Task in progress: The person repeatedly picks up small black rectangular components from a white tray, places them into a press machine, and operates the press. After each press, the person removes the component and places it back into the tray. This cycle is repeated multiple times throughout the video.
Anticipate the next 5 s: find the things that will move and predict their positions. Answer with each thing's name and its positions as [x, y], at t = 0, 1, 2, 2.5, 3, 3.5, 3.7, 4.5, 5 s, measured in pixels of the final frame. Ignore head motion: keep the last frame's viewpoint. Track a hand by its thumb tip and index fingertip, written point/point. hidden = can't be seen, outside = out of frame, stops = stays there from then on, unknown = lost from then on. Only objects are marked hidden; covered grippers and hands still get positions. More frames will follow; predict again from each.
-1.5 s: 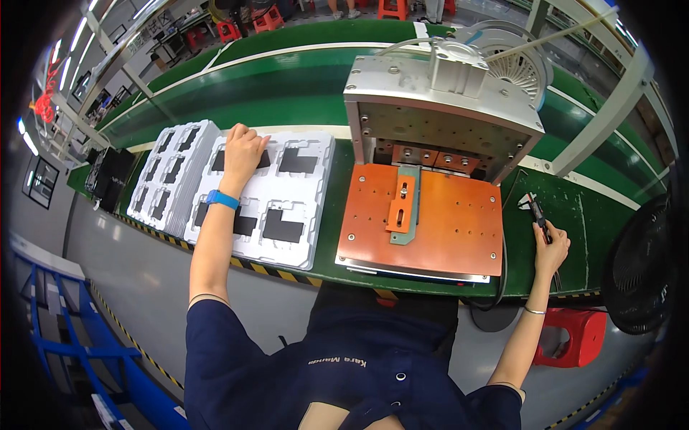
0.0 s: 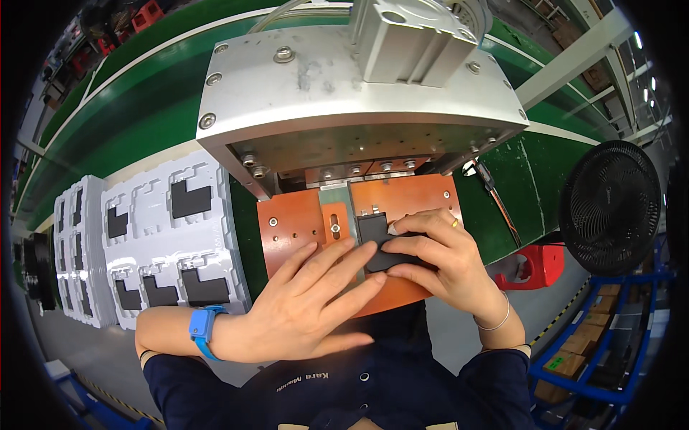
black L-shaped flat component: [385, 243] [385, 246] [369, 319] [371, 321] [370, 320] [366, 315] [365, 315] [360, 299] [363, 287]
left hand: [366, 341]/[375, 280] [363, 340]/[371, 281] [354, 319]/[355, 312] [353, 323]/[354, 313] [352, 320]/[353, 312] [350, 313]/[347, 312] [349, 313]/[345, 311] [344, 297]/[347, 296] [341, 288]/[345, 287]
right hand: [395, 272]/[395, 243] [398, 272]/[405, 247] [393, 295]/[382, 287] [400, 298]/[394, 297] [398, 298]/[395, 296] [404, 301]/[396, 295] [410, 293]/[403, 293] [417, 258]/[404, 254] [400, 256]/[380, 249]

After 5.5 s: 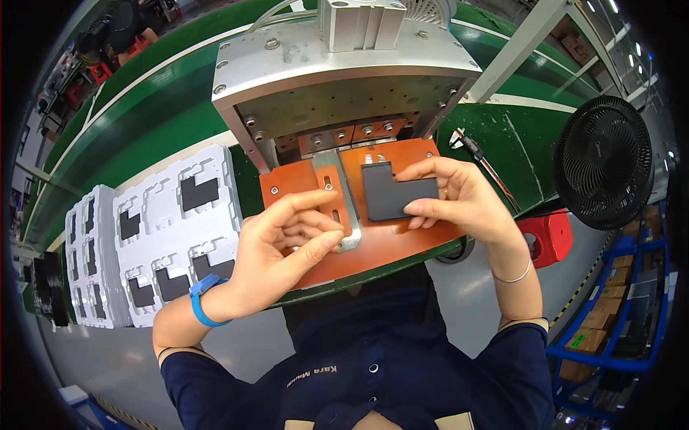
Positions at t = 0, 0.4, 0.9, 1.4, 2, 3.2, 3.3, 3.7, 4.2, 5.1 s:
black L-shaped flat component: [394, 193] [379, 208] [378, 217] [377, 216] [378, 213] [374, 195] [375, 203] [379, 209] hidden hidden
left hand: [335, 236]/[339, 211] [364, 302]/[372, 234] [370, 313]/[370, 242] [369, 310]/[370, 241] [366, 309]/[367, 237] [361, 300]/[358, 222] [361, 302]/[359, 224] stops
right hand: [408, 208]/[396, 184] [389, 209]/[388, 193] [386, 199]/[368, 183] [390, 207]/[378, 190] [387, 200]/[370, 177] [393, 211]/[392, 190] [394, 213]/[394, 193] [393, 212]/[395, 194] stops

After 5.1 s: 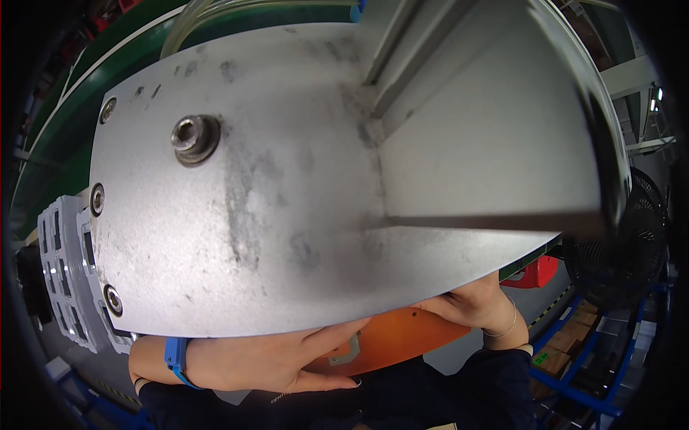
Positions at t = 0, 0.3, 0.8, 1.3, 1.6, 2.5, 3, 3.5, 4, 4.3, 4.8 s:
black L-shaped flat component: hidden [381, 296] [379, 296] [378, 296] [377, 287] [378, 274] [414, 287] [317, 374] [284, 306] [295, 319] [296, 331]
digital caliper: [501, 209] [501, 209] [501, 209] [501, 209] [501, 209] [501, 209] [501, 209] [501, 209] [491, 187] [531, 232] [419, 342]
left hand: [350, 390]/[360, 316] [352, 388]/[359, 315] [349, 390]/[358, 315] [342, 376]/[335, 330] [322, 359]/[319, 338] [327, 358]/[329, 332] [324, 348]/[342, 316] [323, 398]/[339, 367] [316, 328]/[322, 293] [327, 340]/[332, 317] [322, 353]/[328, 331]
right hand: [398, 303]/[411, 286] [398, 299]/[412, 285] [396, 301]/[414, 285] [397, 303]/[419, 289] [397, 305]/[419, 288] [396, 301]/[421, 288] [420, 306]/[439, 300] [435, 310]/[441, 301] [496, 207]/[504, 196] [522, 256]/[543, 228] [431, 339]/[461, 325]

